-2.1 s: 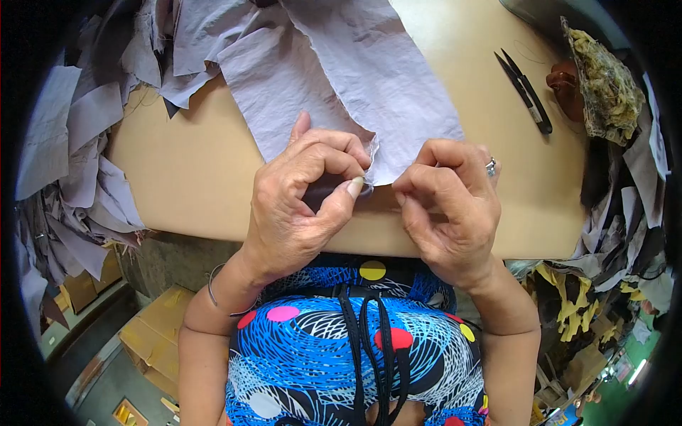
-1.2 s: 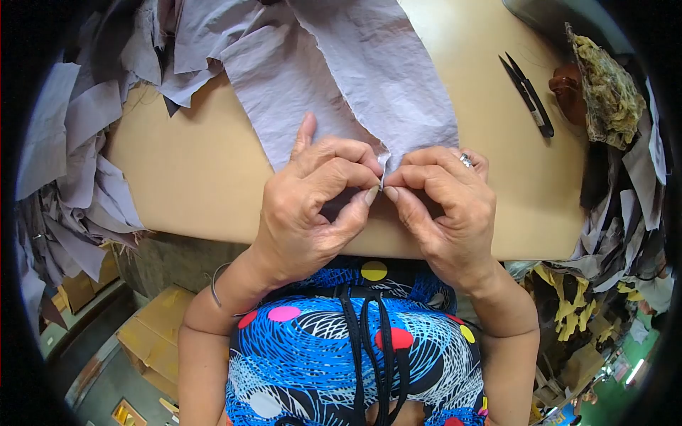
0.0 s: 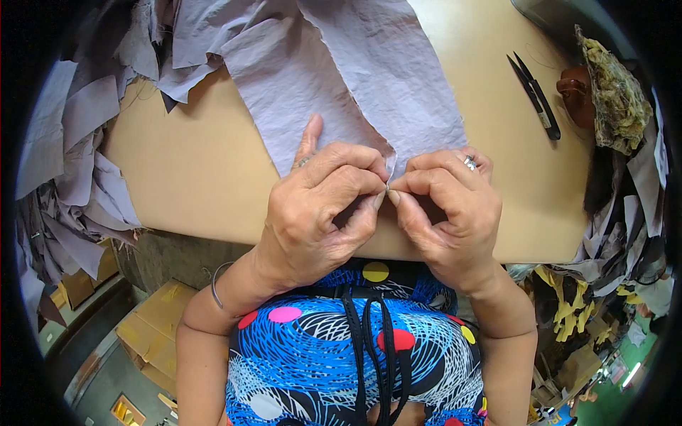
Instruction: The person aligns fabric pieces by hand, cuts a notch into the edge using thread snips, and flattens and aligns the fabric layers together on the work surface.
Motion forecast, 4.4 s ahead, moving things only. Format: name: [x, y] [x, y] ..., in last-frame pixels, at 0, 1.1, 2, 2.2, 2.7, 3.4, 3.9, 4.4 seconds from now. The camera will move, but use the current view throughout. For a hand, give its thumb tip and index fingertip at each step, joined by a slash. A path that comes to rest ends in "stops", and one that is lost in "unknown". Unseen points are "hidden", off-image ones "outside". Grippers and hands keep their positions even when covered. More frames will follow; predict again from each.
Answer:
lavender seamed fabric piece: [350, 91] [349, 89] [346, 76] [345, 69] [348, 67] [346, 70] [343, 67] [341, 63]
left hand: [365, 194]/[375, 194] [375, 193]/[373, 186] [376, 192]/[370, 192] [374, 188]/[368, 189] [379, 178]/[371, 183] [365, 160]/[374, 142] [374, 167]/[379, 151] [371, 168]/[374, 154]
right hand: [396, 194]/[402, 192] [404, 194]/[407, 191] [401, 192]/[407, 190] [400, 193]/[407, 192] [400, 192]/[410, 191] [407, 187]/[415, 185] [400, 172]/[409, 169] [409, 161]/[412, 162]

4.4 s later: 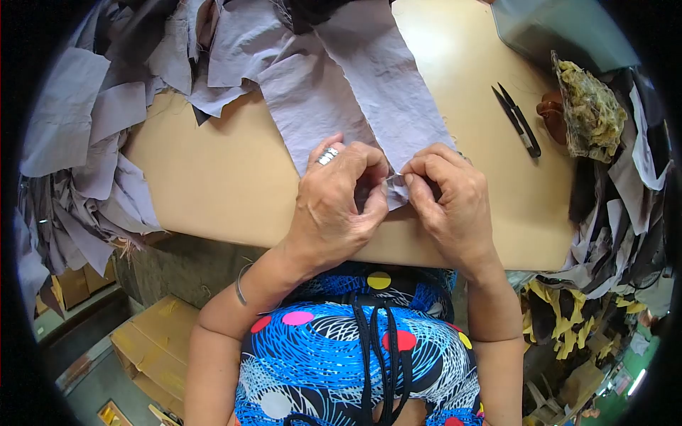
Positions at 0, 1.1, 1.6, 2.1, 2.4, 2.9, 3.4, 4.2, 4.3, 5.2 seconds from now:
lavender seamed fabric piece: [355, 98] [356, 100] [357, 102] [360, 94] [360, 94] [362, 96] [362, 97] [364, 99] [368, 98] [375, 98]
black thread snips: [519, 121] [519, 121] [510, 117] [450, 189] [431, 184] [426, 173] [447, 175] [451, 100] [449, 100] [460, 108]
left hand: [376, 184]/[379, 172] [381, 186]/[378, 185] [376, 213]/[381, 202] [386, 212]/[400, 195] [385, 215]/[400, 194] [382, 218]/[398, 195] [384, 215]/[400, 195] [376, 192]/[415, 170] [372, 190]/[426, 170] [385, 192]/[420, 176]
right hand: [407, 179]/[409, 179] [406, 178]/[409, 176] [506, 128]/[514, 109] [449, 207]/[447, 157] [442, 198]/[430, 158] [431, 185]/[426, 148] [436, 180]/[448, 145] [444, 114]/[455, 83] [445, 116]/[453, 83] [457, 117]/[459, 96]

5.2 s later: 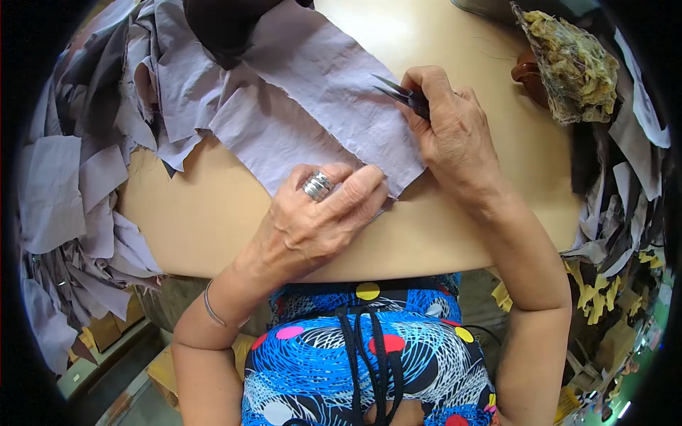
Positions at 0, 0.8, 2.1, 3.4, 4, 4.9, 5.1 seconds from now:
lavender seamed fabric piece: [314, 115] [316, 118] [322, 113] [322, 114] [305, 113] [318, 112] [325, 103]
black thread snips: [411, 99] [416, 99] [397, 157] [375, 138] [332, 97] [246, 19] [257, 16]
left hand: [348, 210]/[380, 187] [352, 217]/[387, 186] [374, 233]/[394, 201] [377, 240]/[388, 212] [377, 241]/[390, 213] [378, 242]/[394, 197] [378, 241]/[397, 196]
right hand: [413, 109]/[407, 86] [420, 105]/[406, 81] [418, 181]/[387, 136] [392, 163]/[365, 116] [347, 118]/[319, 81] [248, 23]/[222, 7] [257, 15]/[222, 4]

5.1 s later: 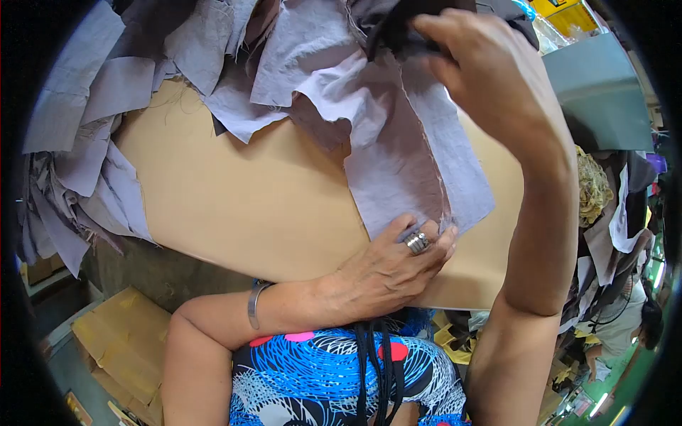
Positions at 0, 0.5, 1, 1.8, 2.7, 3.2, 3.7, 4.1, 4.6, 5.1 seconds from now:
black thread snips: [424, 45] [507, 142] [517, 154] stops
left hand: [416, 274]/[444, 243] [418, 274]/[447, 250] [406, 239]/[434, 224] [407, 228]/[437, 219] [409, 241]/[430, 232] [414, 233]/[439, 225] [414, 242]/[439, 242] [416, 233]/[441, 227] [411, 223]/[433, 216] [412, 211]/[440, 205]
right hand: [438, 51]/[420, 15] [507, 150]/[518, 130] [470, 171]/[485, 154] [463, 170]/[476, 160] [473, 180]/[485, 171] [477, 179]/[485, 180] [475, 181]/[482, 180] [474, 180]/[484, 181] [472, 169]/[483, 171] [472, 169]/[484, 171]

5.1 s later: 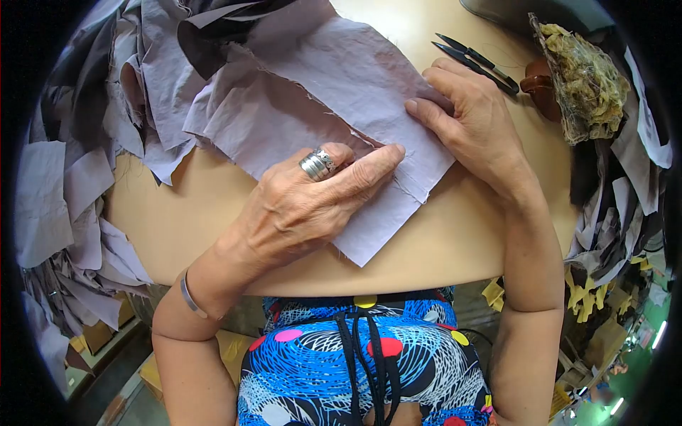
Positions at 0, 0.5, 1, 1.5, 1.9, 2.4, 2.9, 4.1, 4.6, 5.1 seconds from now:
left hand: [346, 185]/[377, 167] [352, 194]/[378, 178] [352, 191]/[371, 179] [361, 218]/[377, 207] [356, 204]/[370, 196] [354, 195]/[368, 188] [353, 199]/[369, 188] [362, 192]/[373, 178] [336, 184]/[349, 169] [347, 181]/[361, 170]
right hand: [411, 104]/[432, 100] [410, 105]/[433, 98] [405, 104]/[428, 98] [409, 104]/[428, 101] [405, 98]/[425, 86] [403, 95]/[424, 91] [403, 98]/[422, 93] [434, 152]/[425, 65] [399, 70]/[364, 15] [395, 68]/[361, 25]

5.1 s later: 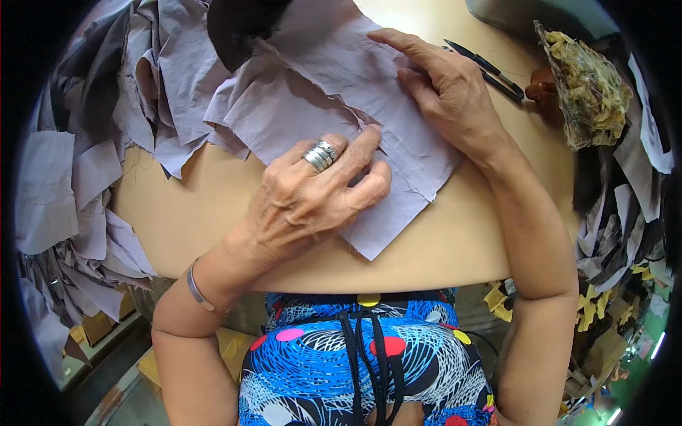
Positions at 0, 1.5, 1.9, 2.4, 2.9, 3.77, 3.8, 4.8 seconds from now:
lavender seamed fabric piece: [343, 106] [344, 108] [344, 106] [351, 104] [349, 104] [360, 131] [360, 129] [356, 140]
left hand: [354, 181]/[367, 171] [341, 164]/[349, 154] [343, 171]/[353, 162] [340, 160]/[351, 143] [339, 158]/[343, 150] [335, 116]/[348, 99] [337, 112]/[347, 97] [344, 119]/[347, 108]
right hand: [403, 73]/[370, 30] [399, 69]/[366, 27] [400, 68]/[367, 27] [410, 72]/[381, 19] [402, 68]/[365, 19] [392, 133]/[384, 119] [394, 137]/[385, 123] [401, 143]/[381, 127]

